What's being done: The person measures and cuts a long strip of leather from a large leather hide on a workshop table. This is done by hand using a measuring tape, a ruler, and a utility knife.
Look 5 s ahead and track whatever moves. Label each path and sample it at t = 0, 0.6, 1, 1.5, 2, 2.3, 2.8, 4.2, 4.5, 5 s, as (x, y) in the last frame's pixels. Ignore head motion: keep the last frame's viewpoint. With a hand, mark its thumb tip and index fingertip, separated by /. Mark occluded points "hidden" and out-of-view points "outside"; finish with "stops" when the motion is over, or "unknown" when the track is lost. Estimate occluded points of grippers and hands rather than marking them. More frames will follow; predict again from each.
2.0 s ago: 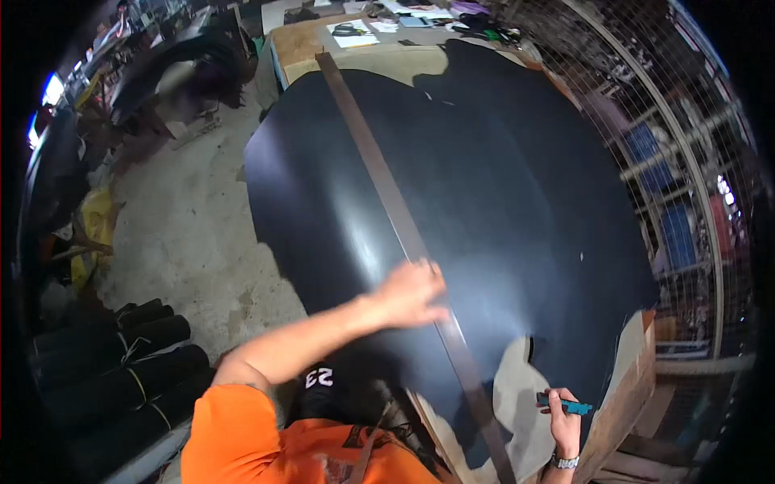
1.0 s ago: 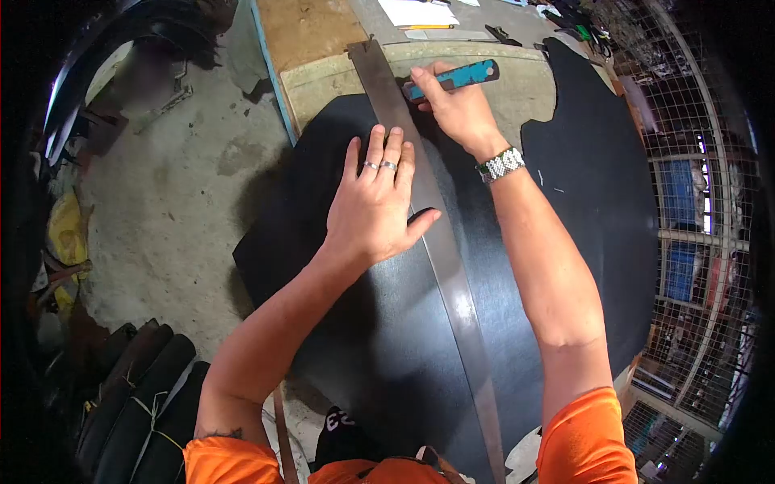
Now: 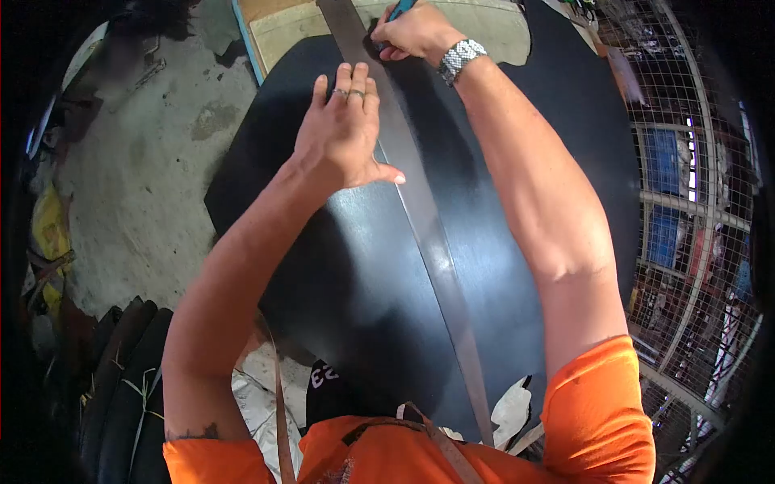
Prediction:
long metal ruler: (421, 212) (432, 242) (448, 291) (457, 325) (471, 362) (458, 347) (458, 350) (409, 244) stops
teal utility knife: (397, 12) (463, 141) (458, 138) (494, 289) (501, 345) (505, 362) (505, 412) (515, 439) (517, 440) (579, 410)
long wide black leather strip: hidden hidden hidden hidden hidden hidden hidden (484, 287) (490, 262) (482, 224)
left hand: (394, 172)/(365, 77) (392, 172)/(365, 76) (447, 297)/(419, 219) (438, 287)/(417, 211) (470, 393)/(466, 367) (471, 397)/(467, 376) (479, 426)/(478, 414) (543, 447)/(539, 434) (544, 454)/(547, 441) (434, 366)/(439, 328)
right hand: (371, 35)/(379, 43) (425, 148)/(429, 152) (429, 156)/(436, 156) (477, 300)/(476, 298) (485, 355)/(483, 347) (490, 373)/(491, 365) (495, 417)/(495, 412) (517, 432)/(511, 429) (519, 432)/(513, 428) (584, 404)/(576, 387)

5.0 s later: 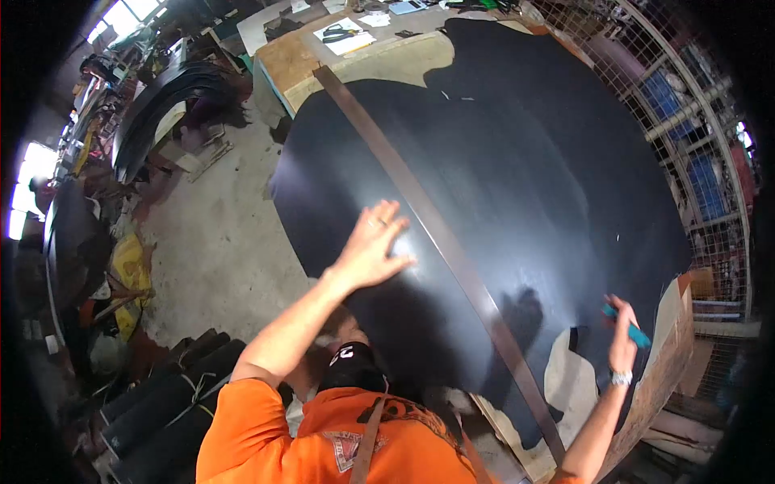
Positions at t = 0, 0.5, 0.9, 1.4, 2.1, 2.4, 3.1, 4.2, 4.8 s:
long metal ruler: (436, 230) (435, 212) (437, 217) (437, 217) (438, 211) (437, 206) (435, 214) (485, 236) (485, 236)
teal utility knife: (626, 325) (363, 68) (364, 68) (361, 68) (362, 70) (373, 81) (485, 227) (487, 314) (487, 314)
long wide black leather strip: (496, 212) (496, 212) (496, 212) (496, 212) (496, 212) (496, 212) (496, 212) (487, 115) (225, 187)
left hand: (412, 260)/(405, 219) (353, 114)/(342, 95) (350, 113)/(342, 96) (343, 110)/(340, 96) (335, 110)/(338, 99) (335, 112)/(338, 99) (346, 104)/(341, 99) unknown
right hand: (625, 308)/(612, 300) (344, 61)/(353, 74) (341, 64)/(350, 76) (337, 71)/(345, 74) (344, 80)/(348, 81) (350, 89)/(355, 89) (452, 214)/(456, 214) (477, 237)/(433, 197) (330, 158)/(328, 138)

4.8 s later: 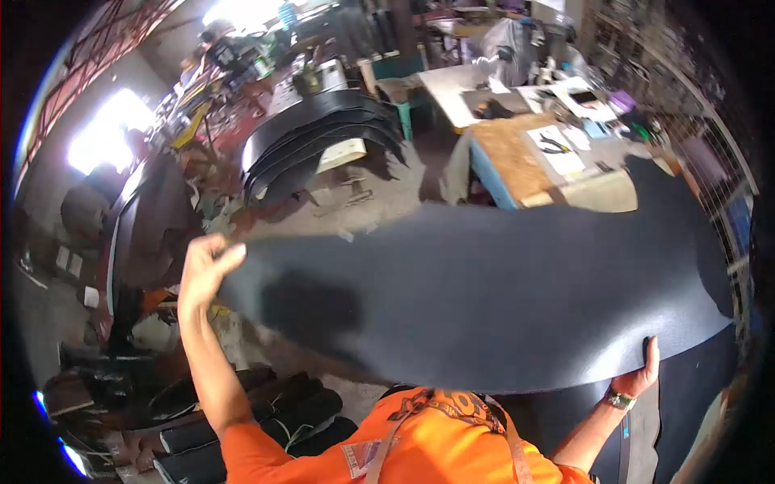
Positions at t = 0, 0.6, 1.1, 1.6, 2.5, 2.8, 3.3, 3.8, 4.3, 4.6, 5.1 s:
long metal ruler: (626, 430) (626, 430) (626, 430) (626, 430) (626, 430) (626, 430) (626, 430) (643, 419) (644, 423) (648, 417) (649, 440)
teal utility knife: (626, 427) (626, 427) (626, 427) (626, 427) (626, 427) (626, 427) (626, 427) (621, 414) (655, 429) stops
long wide black leather strip: (484, 296) (215, 157) (277, 119) (289, 115) (363, 141) stops
black leather hide piece with ragged edge: (569, 417) (569, 417) (569, 417) (569, 417) (569, 417) (569, 417) (569, 417) (608, 421) (621, 438) (635, 430) (648, 446)
left hand: (241, 251)/(220, 264) (150, 215)/(144, 224) (232, 158)/(224, 156) (299, 139)/(299, 118) (344, 257)/(358, 253) (400, 346)/(412, 345) (506, 357)/(491, 356) (505, 369)/(504, 372) (532, 383)/(532, 375) (546, 376)/(547, 373) (574, 421)/(572, 415)
right hand: (650, 345)/(646, 326) (343, 93)/(343, 93) (354, 134)/(354, 134) (372, 273)/(377, 274) (373, 379)/(378, 380) (399, 407)/(403, 407) (565, 469)/(570, 467) (621, 428)/(627, 424) (639, 448)/(650, 441) (621, 456)/(635, 449) (620, 453)/(630, 452)

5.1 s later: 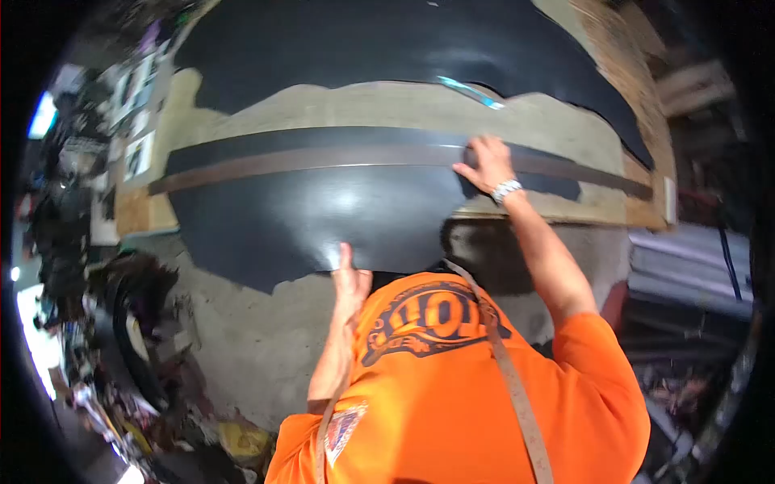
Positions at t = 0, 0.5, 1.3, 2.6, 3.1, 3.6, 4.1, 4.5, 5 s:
long metal ruler: (394, 155) (408, 155) (365, 156) (410, 164) (462, 168) (482, 169) (484, 171) (444, 169) (366, 162)
black leather hide piece with ragged edge: (333, 206) (351, 179) (323, 191) (350, 183) (407, 172) (414, 167) (409, 166) (390, 165) (324, 180)
left hand: (343, 242)/(347, 233) (345, 222)/(352, 217) (284, 258)/(303, 250) (277, 264)/(293, 251) (397, 222)/(392, 217) (399, 219)/(388, 218) (396, 222)/(386, 221) (397, 223)/(387, 221) (223, 267)/(220, 284)
right hand: (456, 167)/(470, 148) (454, 166)/(469, 146) (456, 166)/(467, 144) (559, 168)/(566, 157) (582, 184)/(589, 165) (589, 183)/(595, 166) (588, 183)/(591, 163) (581, 167)/(584, 155) (416, 155)/(410, 137)

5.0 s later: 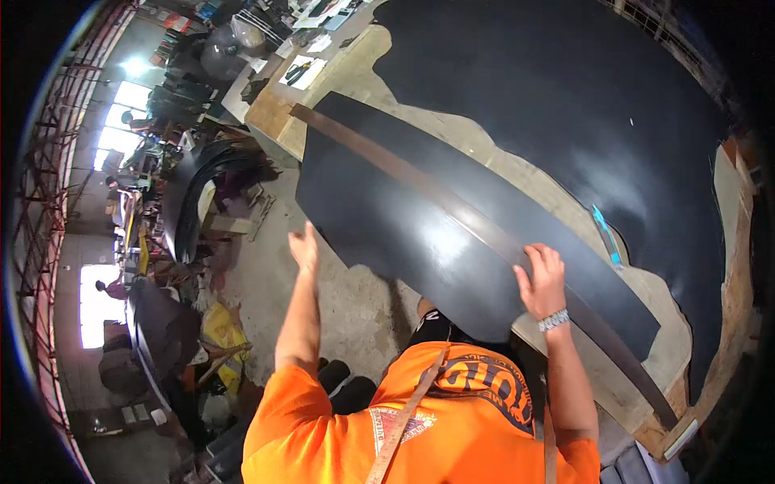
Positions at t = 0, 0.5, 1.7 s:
long metal ruler: (484, 230) (406, 172) (429, 193)
black leather hide piece with ragged edge: (436, 230) (368, 181) (385, 189)
left hand: (311, 221)/(300, 229) (309, 146)/(302, 167) (311, 141)/(305, 162)
right hand: (521, 267)/(528, 248) (412, 190)/(420, 168) (411, 188)/(422, 172)

